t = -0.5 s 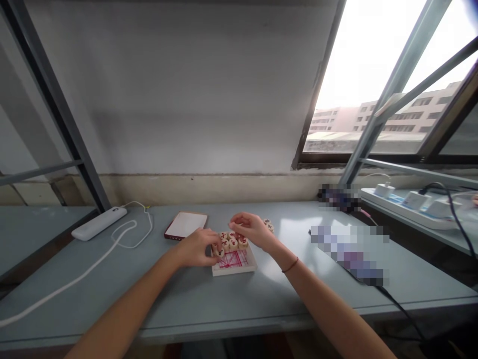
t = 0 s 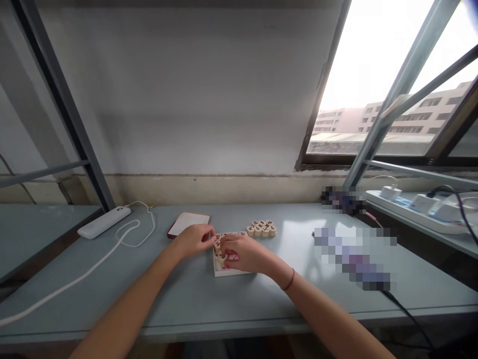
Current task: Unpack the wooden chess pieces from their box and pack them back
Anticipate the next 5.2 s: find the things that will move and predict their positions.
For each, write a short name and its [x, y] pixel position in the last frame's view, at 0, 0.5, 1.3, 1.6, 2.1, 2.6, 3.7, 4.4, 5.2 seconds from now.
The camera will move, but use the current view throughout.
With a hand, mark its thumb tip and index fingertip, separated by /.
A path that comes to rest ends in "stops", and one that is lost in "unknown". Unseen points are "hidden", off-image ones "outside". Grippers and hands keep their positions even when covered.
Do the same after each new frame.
round wooden chess piece: [255, 224] [255, 224] [254, 221] [254, 221] [228, 228] [229, 243] [228, 243] hidden hidden
round wooden chess piece: [261, 224] [261, 224] [261, 224] [261, 224] [261, 224] [261, 224] [261, 224] [265, 223] [252, 217]
left hand: [215, 238]/[212, 242] [216, 232]/[211, 238] [242, 267]/[238, 268] [242, 265]/[237, 266] [236, 241]/[231, 224] [228, 249]/[228, 247] [220, 240]/[226, 240] [228, 243]/[232, 243] [239, 253]/[241, 249]
right hand: [230, 260]/[223, 257] [228, 249]/[225, 244] [251, 224]/[253, 223] [253, 222]/[254, 219] [230, 228]/[230, 228] [237, 231]/[236, 230] [238, 230]/[236, 229] [260, 224]/[263, 227] [249, 216]/[249, 218]

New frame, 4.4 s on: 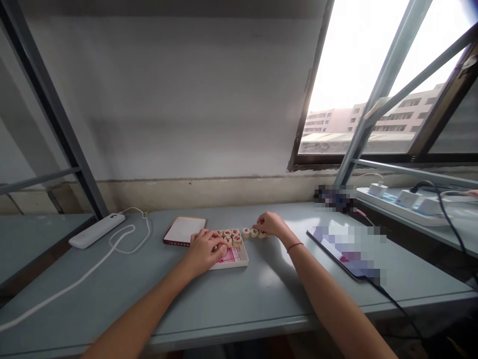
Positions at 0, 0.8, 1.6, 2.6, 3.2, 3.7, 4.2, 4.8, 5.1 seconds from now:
round wooden chess piece: [260, 224] [247, 219] [227, 235] [226, 244] stops
round wooden chess piece: [261, 234] [261, 234] [261, 234] hidden [256, 241] [266, 244] [262, 234] stops
left hand: [224, 246]/[228, 246] [235, 256]/[237, 252] [231, 239]/[232, 233] [219, 243]/[226, 244] [230, 250]/[230, 244] stops
right hand: [256, 226]/[259, 228] [244, 219]/[245, 220] [237, 223]/[240, 223] [235, 249]/[234, 250] [259, 243]/[254, 239] [268, 248]/[267, 243] [269, 243]/[268, 238] [264, 234]/[262, 231] [276, 221]/[266, 220]

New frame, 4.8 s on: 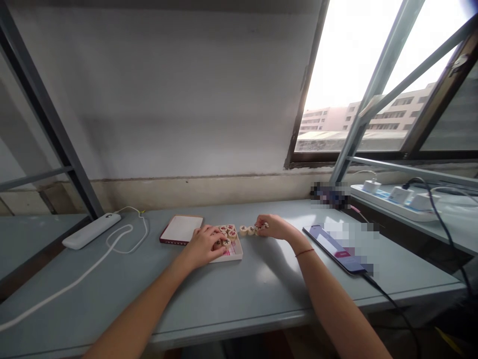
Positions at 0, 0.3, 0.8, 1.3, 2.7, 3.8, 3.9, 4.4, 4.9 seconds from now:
round wooden chess piece: [268, 224] [268, 224] [271, 225] [266, 213] [234, 241] stops
round wooden chess piece: [243, 230] [243, 230] [243, 230] [243, 230] [243, 230] [243, 230] [243, 230] [241, 224] [221, 230]
left hand: [225, 248]/[227, 242] [225, 248]/[228, 242] [225, 249]/[228, 242] [227, 248]/[231, 237] [214, 245]/[213, 244] [226, 248]/[220, 248] [228, 254]/[223, 254] [230, 244]/[228, 233] [221, 241]/[221, 236]
right hand: [261, 232]/[259, 228] [273, 219]/[263, 218] [276, 229]/[265, 226] [264, 216]/[263, 214] [236, 240]/[232, 244] [242, 222]/[241, 223] [244, 221]/[244, 219] [240, 228]/[237, 222] [225, 229]/[227, 227]

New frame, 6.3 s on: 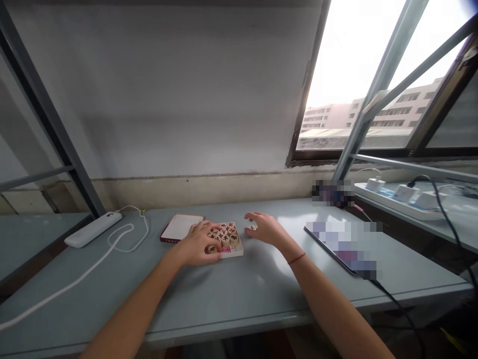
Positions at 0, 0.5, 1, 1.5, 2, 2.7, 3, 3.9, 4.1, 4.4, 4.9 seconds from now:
round wooden chess piece: [252, 228] [250, 227] [225, 234] [217, 242] [218, 247] [218, 249] stops
left hand: [218, 254]/[219, 254] [221, 249]/[221, 244] [227, 240]/[230, 226] [221, 246]/[223, 243] [219, 245]/[221, 248] [219, 245]/[223, 249] [215, 247]/[222, 250] [220, 246]/[222, 249] [220, 246]/[221, 249] [217, 241]/[218, 246] [219, 239]/[220, 242]
right hand: [246, 228]/[243, 221] [253, 232]/[247, 227] [226, 234]/[227, 230] [228, 231]/[231, 228] [229, 235]/[230, 231] [228, 240]/[227, 235] [228, 241]/[226, 234] [227, 241]/[227, 236] [226, 242]/[228, 236] [223, 249]/[225, 242] [228, 238]/[225, 240]

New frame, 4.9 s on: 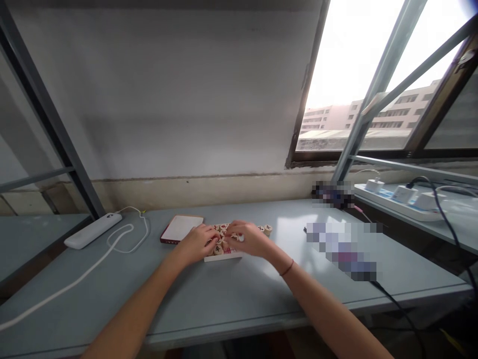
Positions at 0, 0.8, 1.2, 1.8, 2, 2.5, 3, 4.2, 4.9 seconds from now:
round wooden chess piece: [261, 229] [241, 226] [226, 236] [226, 247] [226, 248] hidden hidden hidden hidden
round wooden chess piece: [268, 230] [268, 230] [268, 230] [268, 230] [268, 230] [267, 230] [266, 230] [238, 231] [235, 245]
left hand: [219, 240]/[221, 242] [229, 246]/[229, 229] [229, 243]/[231, 233] [228, 258]/[225, 253] [225, 259]/[221, 251] [233, 263]/[237, 246] [235, 262]/[233, 251] [238, 255]/[234, 254] [238, 253]/[227, 244]
right hand: [229, 238]/[226, 241] [243, 232]/[237, 227] [228, 238]/[223, 236] [235, 249]/[233, 239] [231, 255]/[232, 246] [243, 223]/[243, 227] [268, 235]/[263, 230] [236, 237]/[236, 231] [237, 246]/[235, 247]

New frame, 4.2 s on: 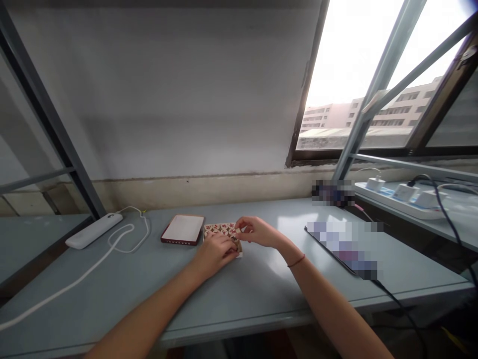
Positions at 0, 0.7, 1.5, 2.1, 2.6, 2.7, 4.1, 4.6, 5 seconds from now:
red and yellow chess box lid: [183, 229] [183, 229] [187, 219] [217, 212] [220, 230] [220, 233] stops
round wooden chess piece: [238, 230] [235, 244] [235, 246] [235, 246] [235, 246] [235, 246] hidden hidden hidden
left hand: [238, 254]/[235, 254] [239, 252]/[228, 243] [193, 220]/[194, 226] [197, 210]/[198, 208] [203, 224]/[204, 231] [203, 229]/[203, 233] [198, 225]/[196, 231] stops
right hand: [236, 236]/[236, 231] [238, 246]/[236, 246] [237, 228]/[234, 222] [234, 221]/[234, 206] [234, 227]/[230, 225] [234, 230]/[231, 228] [239, 218]/[240, 217] stops

